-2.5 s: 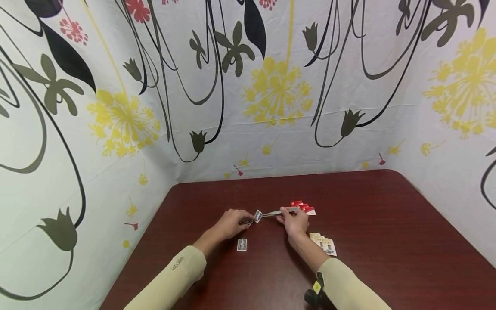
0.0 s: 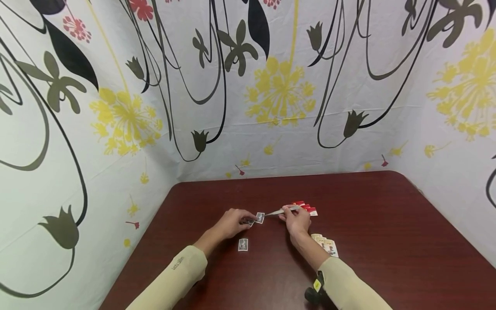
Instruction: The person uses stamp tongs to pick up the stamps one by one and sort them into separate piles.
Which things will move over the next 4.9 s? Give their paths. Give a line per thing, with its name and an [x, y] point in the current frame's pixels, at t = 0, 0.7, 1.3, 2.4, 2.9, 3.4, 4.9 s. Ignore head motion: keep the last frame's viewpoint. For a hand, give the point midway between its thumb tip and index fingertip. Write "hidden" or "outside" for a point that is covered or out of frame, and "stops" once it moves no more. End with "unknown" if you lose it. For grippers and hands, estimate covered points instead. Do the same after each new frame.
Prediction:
metal stamp tongs: [281, 211] [285, 212] [274, 227] [271, 236] [271, 236] [275, 231] [273, 220]
gray postage stamp: [260, 218] [261, 220] [249, 240] [246, 250] stops
right hand: [288, 208] [292, 208] [281, 222] [276, 232] [277, 232] [282, 227] [279, 216]

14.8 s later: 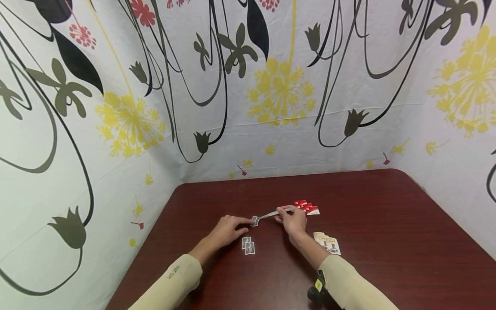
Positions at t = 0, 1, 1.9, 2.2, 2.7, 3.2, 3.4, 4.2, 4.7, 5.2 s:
metal stamp tongs: [276, 213] [277, 215] [281, 213] [280, 217] [275, 229] [277, 237] [278, 238] [278, 237] [289, 229] [284, 229]
gray postage stamp: [255, 221] [256, 222] [258, 221] [256, 226] [249, 242] [251, 250] stops
right hand: [282, 209] [284, 210] [287, 209] [286, 212] [282, 224] [284, 232] [285, 233] [285, 232] [294, 227] [288, 229]

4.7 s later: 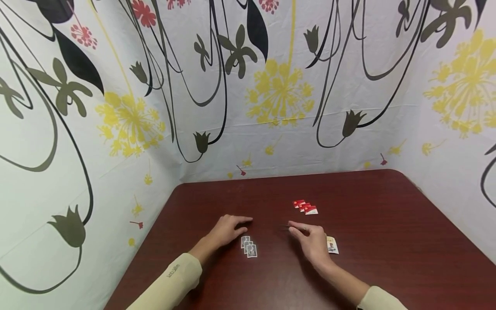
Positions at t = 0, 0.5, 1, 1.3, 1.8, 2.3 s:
metal stamp tongs: [288, 228] [283, 228] [282, 236] stops
right hand: [293, 226] [286, 228] [289, 238] [287, 242] stops

